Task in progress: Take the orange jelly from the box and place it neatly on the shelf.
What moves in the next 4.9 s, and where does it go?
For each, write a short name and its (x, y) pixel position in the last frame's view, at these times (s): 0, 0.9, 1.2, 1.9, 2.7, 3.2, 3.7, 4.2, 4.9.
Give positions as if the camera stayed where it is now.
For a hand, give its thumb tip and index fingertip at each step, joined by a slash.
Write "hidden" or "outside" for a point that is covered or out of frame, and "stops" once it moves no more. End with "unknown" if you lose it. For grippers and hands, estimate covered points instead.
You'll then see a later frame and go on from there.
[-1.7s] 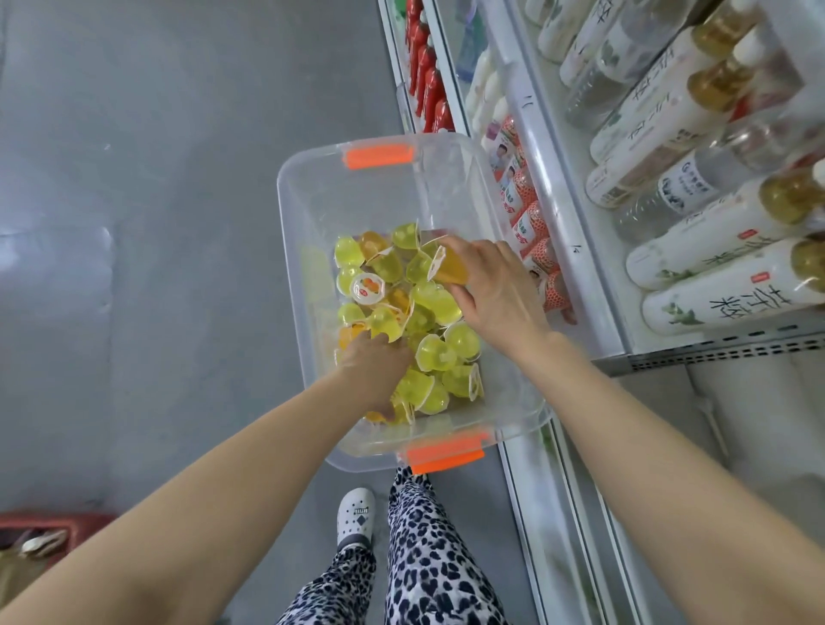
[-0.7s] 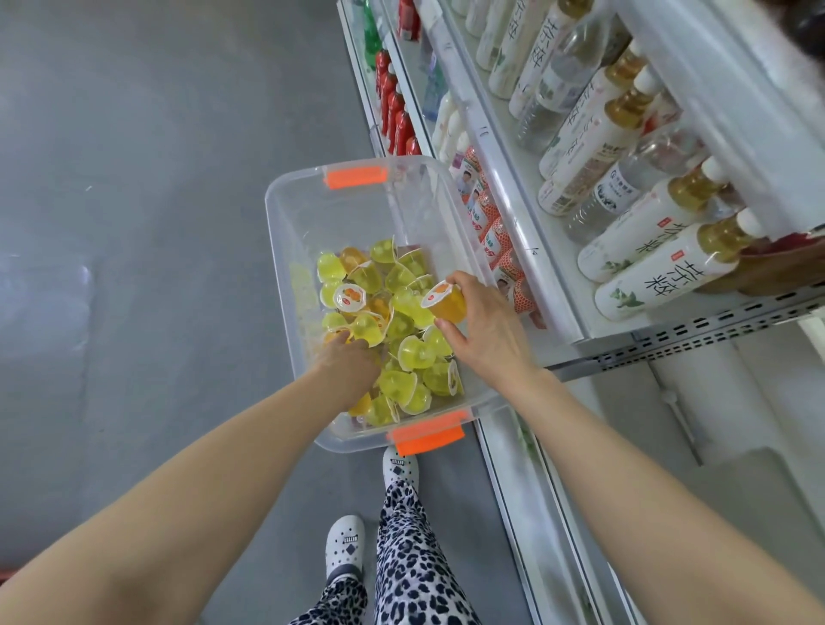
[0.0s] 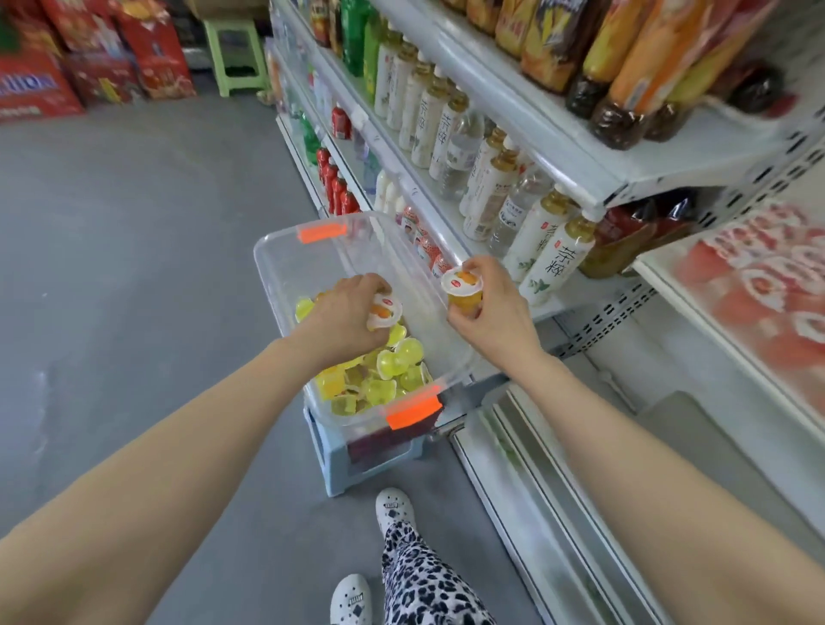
orange jelly cup: (463, 290) outside outside outside outside outside outside outside hidden
orange jelly cup: (383, 311) outside outside outside outside outside outside outside hidden
left hand: (388, 332)/(384, 292) outside outside outside outside outside outside outside (390, 331)/(390, 302)
right hand: (450, 306)/(464, 269) outside outside outside outside outside outside outside (500, 362)/(498, 332)

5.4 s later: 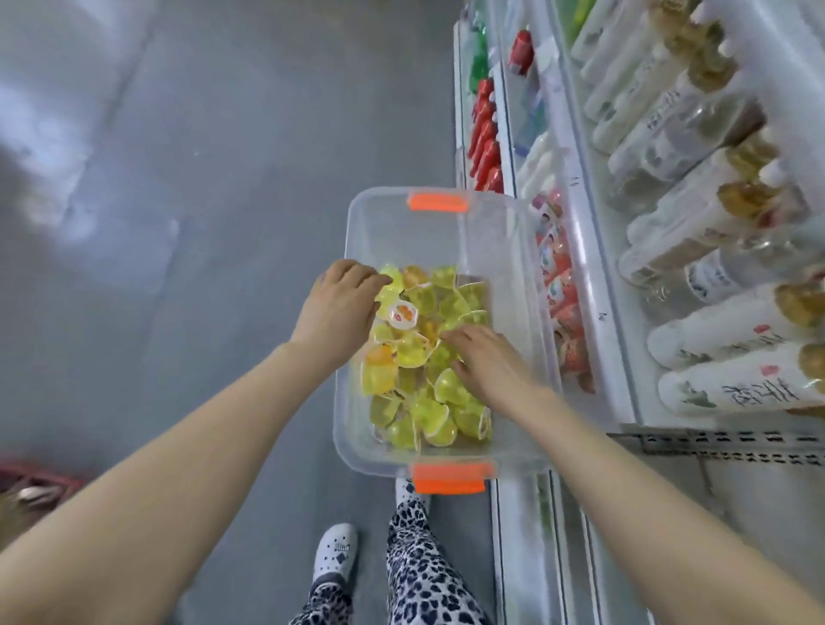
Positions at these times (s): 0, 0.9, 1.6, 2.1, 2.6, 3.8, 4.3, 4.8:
orange jelly cup: (379, 357) (405, 332) (461, 349) (458, 348) (486, 355) hidden hidden hidden
orange jelly cup: (414, 277) (414, 277) (414, 281) (413, 283) (420, 301) hidden hidden hidden
left hand: (364, 310)/(379, 285) (356, 299)/(376, 283) (410, 289)/(425, 270) (400, 275)/(405, 262) (419, 323)/(411, 282) unknown
right hand: (454, 362)/(441, 332) (425, 342)/(410, 319) (483, 350)/(462, 334) (482, 355)/(461, 336) (478, 371)/(488, 320) unknown

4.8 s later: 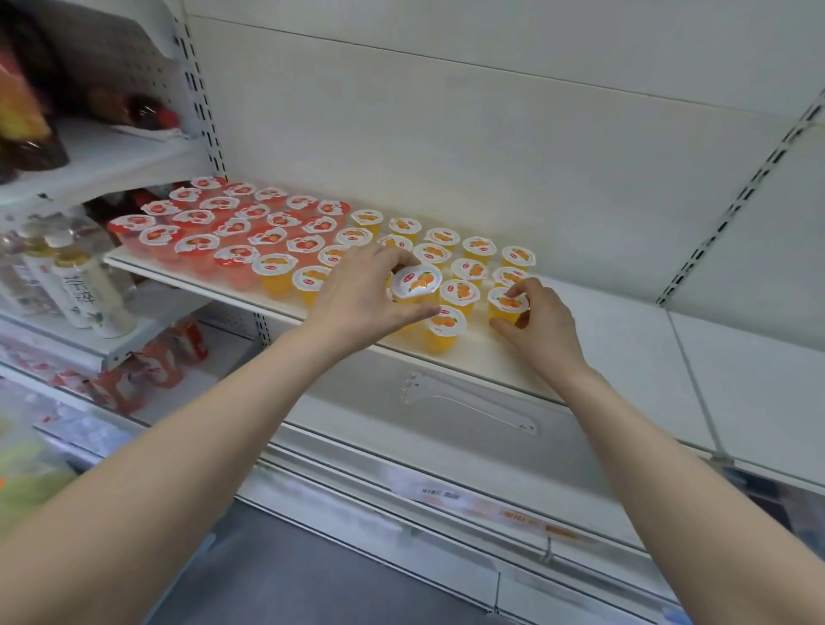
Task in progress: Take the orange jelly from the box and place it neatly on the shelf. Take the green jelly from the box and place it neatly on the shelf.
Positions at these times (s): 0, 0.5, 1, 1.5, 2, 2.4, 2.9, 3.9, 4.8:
orange jelly cup: (415, 283) (496, 330) stops
left hand: (439, 309)/(416, 267) (512, 356)/(490, 307) (508, 358)/(481, 312) (381, 291)/(361, 265) (105, 324)/(99, 293) outside outside outside outside
right hand: (494, 322)/(508, 300) (536, 315)/(536, 291) (546, 302)/(548, 275) (476, 275)/(479, 245) (225, 300)/(232, 268) (26, 410)/(28, 381) outside outside outside

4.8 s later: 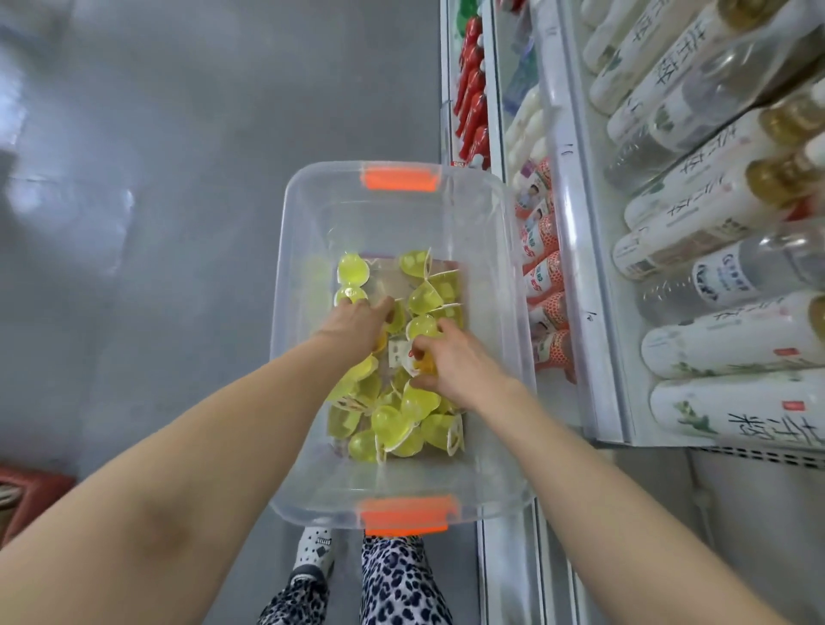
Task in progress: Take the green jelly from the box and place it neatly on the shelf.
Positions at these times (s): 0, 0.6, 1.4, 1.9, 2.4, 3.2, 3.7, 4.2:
orange jelly cup: (420, 362) (448, 432) hidden hidden hidden hidden hidden hidden
orange jelly cup: (379, 340) (361, 355) outside hidden hidden hidden hidden hidden
left hand: (372, 334)/(383, 311) (361, 376)/(374, 325) outside unknown
right hand: (413, 381)/(416, 352) (437, 445)/(457, 376) outside unknown

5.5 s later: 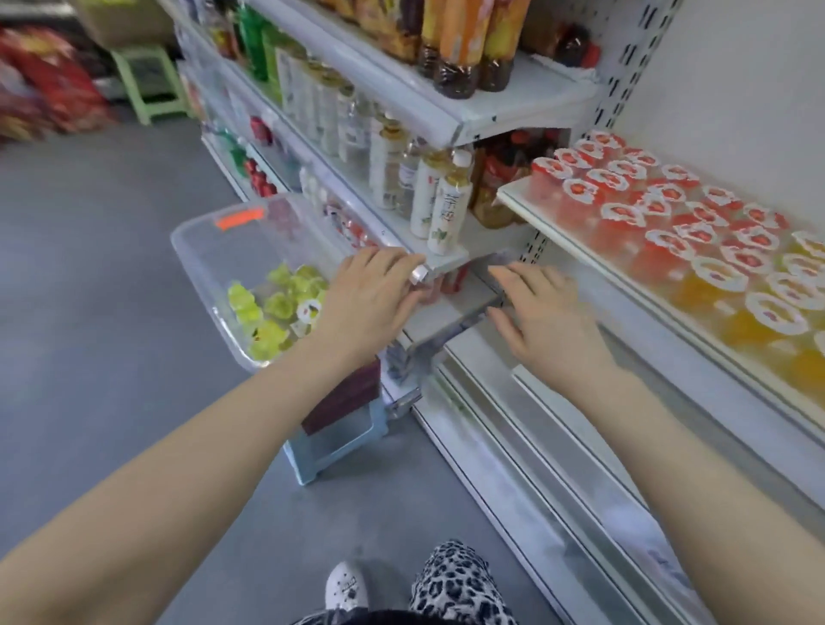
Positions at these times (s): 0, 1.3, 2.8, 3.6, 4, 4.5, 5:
green jelly cup: (309, 312) (298, 288) (373, 248) outside outside outside outside
green jelly cup: hidden hidden (304, 275) (738, 313) outside outside outside
left hand: (416, 291)/(413, 260) (254, 330)/(263, 315) (323, 297)/(304, 267) (697, 324)/(676, 270) outside outside outside
right hand: (497, 307)/(502, 273) (314, 308)/(313, 284) (366, 265)/(382, 242) (805, 346)/outside outside outside outside

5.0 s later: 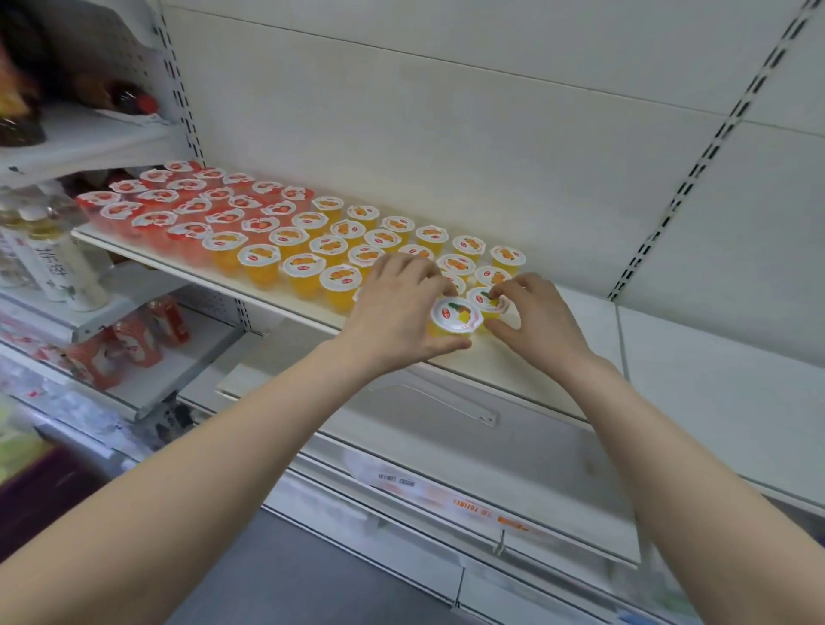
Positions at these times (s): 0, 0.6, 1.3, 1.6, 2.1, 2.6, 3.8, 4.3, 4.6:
green jelly cup: (455, 317) (476, 329) (430, 331) (408, 332) hidden hidden hidden hidden hidden
left hand: (470, 341)/(449, 295) (486, 352)/(462, 305) (260, 277)/(251, 254) (79, 293)/(79, 272) outside outside outside outside outside
right hand: (489, 324)/(493, 300) (525, 308)/(522, 282) (345, 265)/(352, 237) (175, 285)/(184, 254) outside outside outside outside outside

